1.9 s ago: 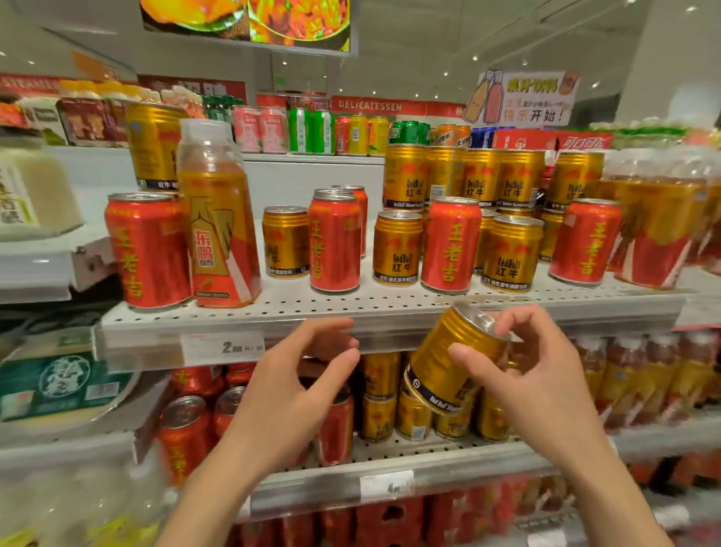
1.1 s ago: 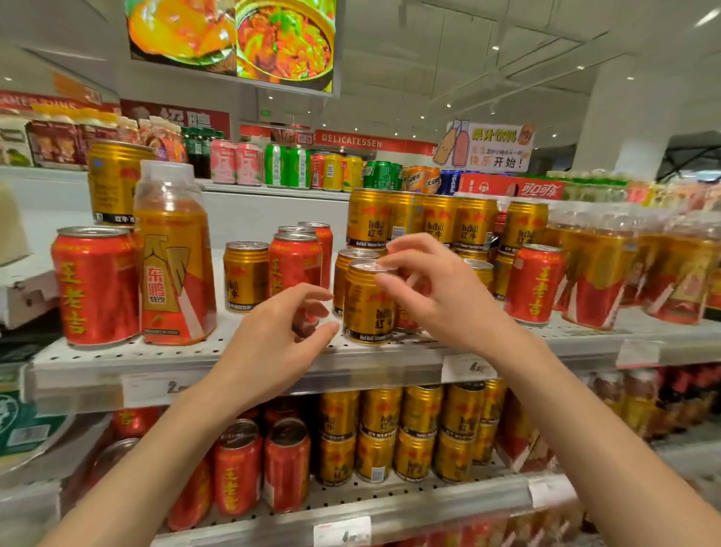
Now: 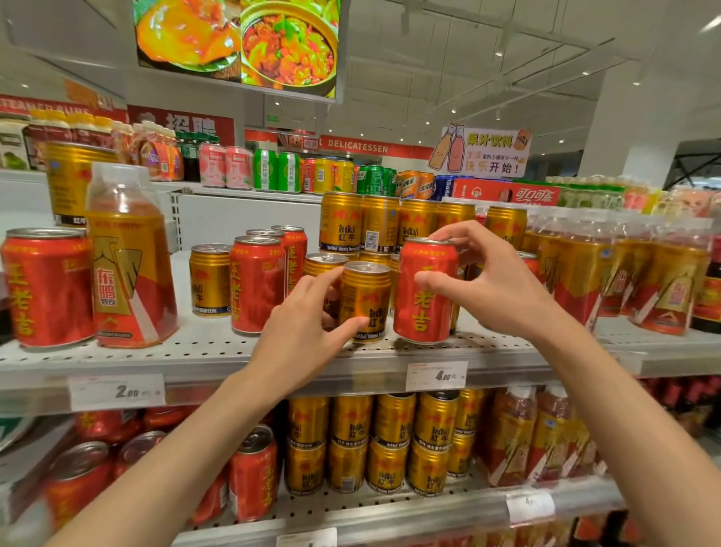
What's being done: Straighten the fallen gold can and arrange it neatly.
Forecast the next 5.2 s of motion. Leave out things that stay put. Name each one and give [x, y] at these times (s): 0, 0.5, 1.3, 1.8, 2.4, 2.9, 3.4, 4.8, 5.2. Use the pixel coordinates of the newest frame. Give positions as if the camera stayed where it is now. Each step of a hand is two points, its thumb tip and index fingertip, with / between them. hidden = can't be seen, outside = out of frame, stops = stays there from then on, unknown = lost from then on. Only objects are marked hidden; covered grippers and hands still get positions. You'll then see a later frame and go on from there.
red Wanglaoji can: [425, 290] [386, 297] [200, 297] [224, 293] stops
gold Red Bull can: [211, 279] [211, 279] [211, 279] [211, 279] [211, 279] [211, 279] [209, 263] [389, 343] [508, 337]
left hand: [366, 315]/[344, 256] [266, 316]/[255, 281] [143, 309]/[128, 255] [143, 314]/[131, 260] [141, 251]/[87, 140] [143, 241]/[117, 148] [142, 239]/[111, 146] [286, 372]/[283, 335] [404, 339]/[394, 303]
right hand: [418, 274]/[431, 238] [384, 284]/[398, 239] [189, 284]/[207, 239] [205, 281]/[217, 239] [190, 262]/[210, 234] [182, 226]/[207, 218] [182, 246]/[202, 230] [398, 312]/[395, 297] [511, 310]/[507, 292]

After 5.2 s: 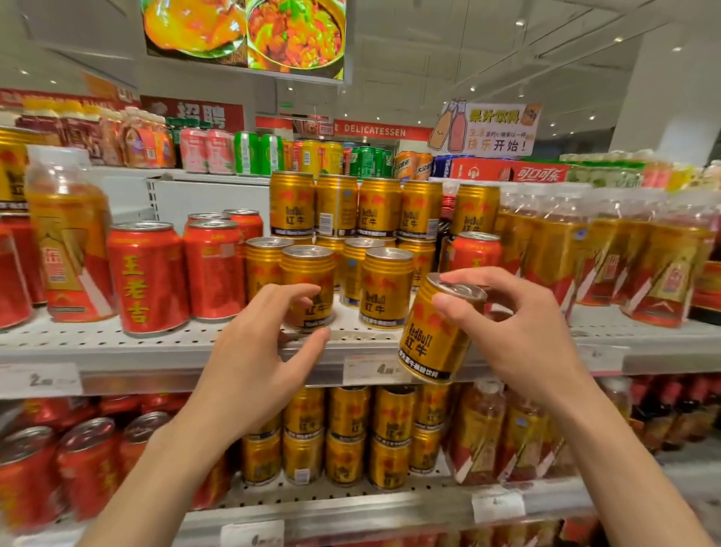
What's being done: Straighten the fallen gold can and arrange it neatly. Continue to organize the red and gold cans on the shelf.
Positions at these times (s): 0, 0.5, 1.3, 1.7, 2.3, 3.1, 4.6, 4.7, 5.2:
gold Red Bull can: [439, 328] [440, 301] [448, 296] [444, 284] [438, 274] stops
red Wanglaoji can: [474, 253] [474, 253] [477, 278] [505, 288] [506, 292] [425, 336] [187, 289] stops
left hand: [328, 330]/[320, 290] [336, 322]/[330, 274] [457, 304]/[445, 256] [456, 289]/[442, 248] [405, 296]/[402, 246] [285, 362]/[283, 321] [39, 223]/[3, 153] [42, 199]/[4, 124] [74, 179]/[49, 141]
right hand: [440, 298]/[442, 279] [420, 296]/[429, 262] [468, 283]/[479, 232] [503, 292]/[517, 237] [496, 303]/[519, 240] [419, 354]/[441, 269] [98, 303]/[143, 223] [93, 299]/[141, 220] [108, 298]/[139, 217]

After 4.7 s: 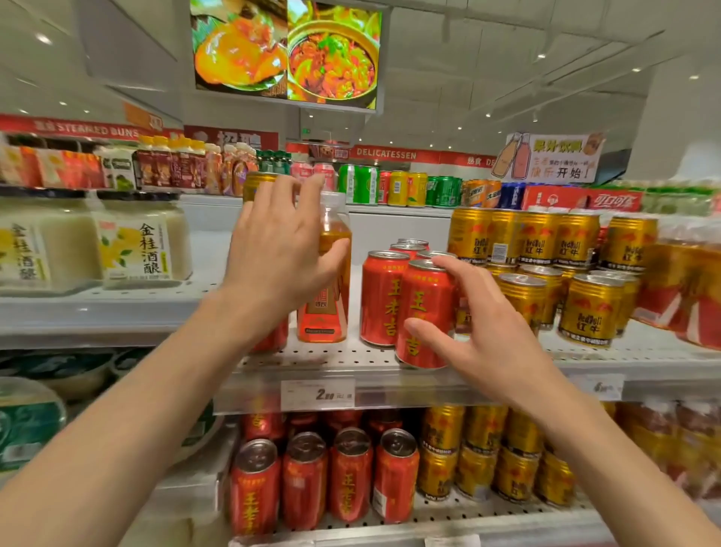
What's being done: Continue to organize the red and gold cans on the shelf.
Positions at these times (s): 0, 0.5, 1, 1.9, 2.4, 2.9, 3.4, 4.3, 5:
red Wanglaoji can: [426, 314] [424, 315] [402, 309] [408, 296] [404, 289] stops
amber energy drink bottle: [327, 271] [329, 270] [312, 285] [309, 290] [309, 292] [367, 350] [512, 425] outside outside
left hand: [346, 238]/[319, 176] [370, 220]/[327, 187] [354, 222]/[313, 159] [347, 228]/[311, 173] [337, 222]/[305, 179] [375, 283]/[357, 236] [421, 400]/[420, 373] [693, 457]/[680, 438] outside
right hand: [410, 324]/[434, 255] [426, 323]/[436, 253] [404, 315]/[410, 248] [402, 285]/[420, 252] [422, 289]/[436, 244] [342, 384]/[366, 317] [504, 456]/[507, 406] outside outside

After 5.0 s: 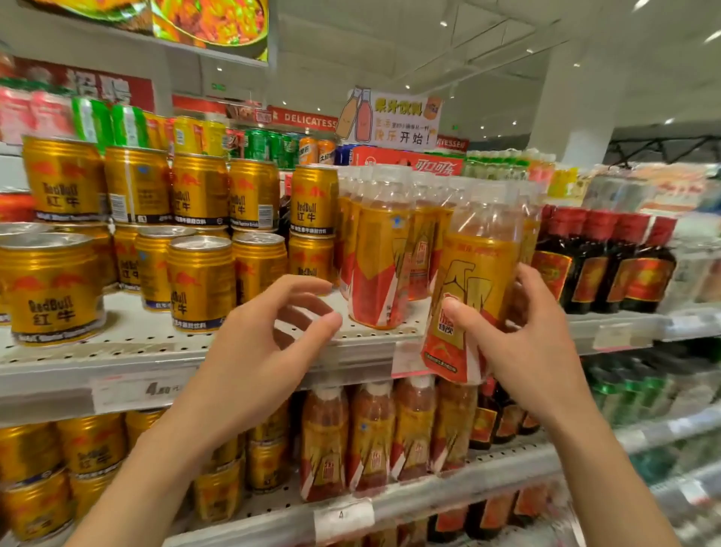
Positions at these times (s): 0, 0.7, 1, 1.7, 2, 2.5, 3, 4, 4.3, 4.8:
amber energy drink bottle: [473, 284] [453, 254] stops
left hand: [340, 315]/[337, 287] [410, 291]/[376, 250] [412, 293]/[380, 248] [395, 295]/[374, 262] [375, 379]/[364, 343] [178, 527]/[182, 496] outside outside outside outside
right hand: [450, 303]/[479, 263] [442, 274]/[466, 236] [508, 265]/[523, 246] [511, 303]/[516, 279] [488, 382]/[489, 352] [330, 495]/[330, 473] [129, 483]/[131, 461] outside outside outside

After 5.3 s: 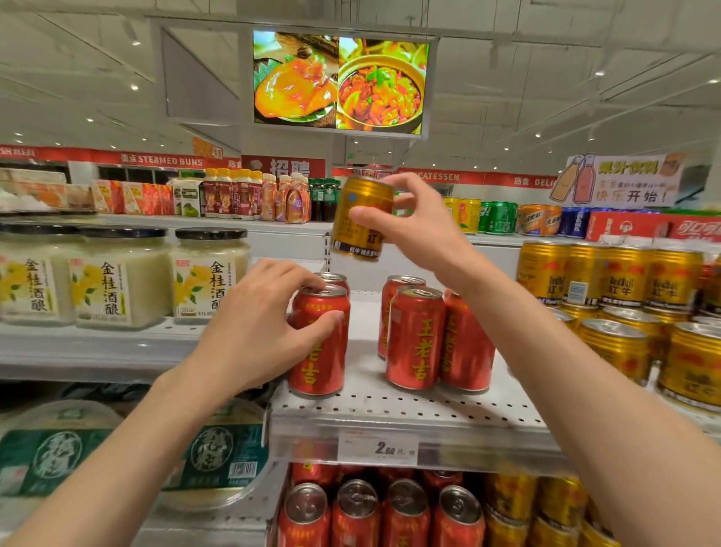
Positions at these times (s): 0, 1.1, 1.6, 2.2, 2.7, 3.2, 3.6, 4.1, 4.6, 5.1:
gold Red Bull can: [560, 324] [560, 324] [560, 324] [579, 360] [617, 367] [624, 365] stops
red Wanglaoji can: [415, 338] [415, 338] [415, 338] [415, 338] [415, 338] [415, 338] [415, 338] [415, 338] [411, 338] [388, 339]
gold Red Bull can: [362, 219] [656, 432] outside [701, 384] [707, 386] [707, 375] stops
left hand: [343, 312]/[324, 291] [550, 437]/[532, 410] [626, 410]/[589, 344] [644, 386]/[589, 312] [663, 389]/[618, 313] [631, 417]/[598, 361] [496, 468]/[484, 417] [335, 448]/[335, 401] [330, 337]/[334, 284] [326, 329]/[329, 287]
right hand: [353, 210]/[373, 188] [686, 435]/[671, 386] outside [715, 378]/[693, 338] [717, 380]/[698, 327] outside [655, 481]/[659, 456] [461, 419]/[463, 401] [398, 319]/[411, 294] [374, 309]/[394, 294]

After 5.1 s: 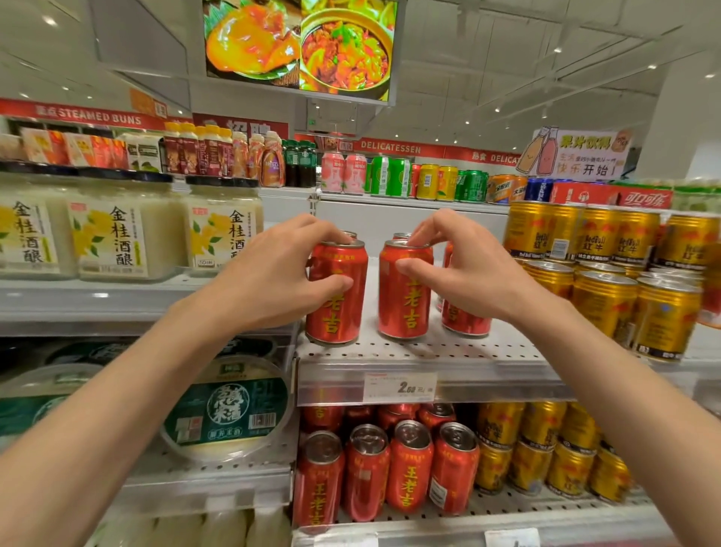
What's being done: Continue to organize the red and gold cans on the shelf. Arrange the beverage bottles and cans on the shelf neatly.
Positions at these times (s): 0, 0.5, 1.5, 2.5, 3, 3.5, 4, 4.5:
red Wanglaoji can: [404, 290] [392, 292] [396, 293] [404, 291] [433, 302] stops
red Wanglaoji can: [465, 316] [465, 316] [471, 291] [448, 293] [451, 293] [453, 293] stops
red Wanglaoji can: [473, 264] [473, 264] [473, 264] [473, 264] [470, 276] [476, 279] [492, 293] [496, 291]
left hand: [356, 277]/[350, 239] [359, 276]/[350, 239] [408, 271]/[402, 235] [410, 272]/[403, 236] [480, 273]/[462, 240] [479, 271]/[460, 242] [481, 272]/[460, 242] [471, 232]/[455, 215]
right hand: [397, 260]/[413, 246] [389, 258]/[405, 245] [465, 267]/[476, 241] [463, 258]/[448, 246] [473, 241]/[471, 233] [474, 245]/[491, 243] [490, 245]/[503, 248] [484, 228]/[479, 234]

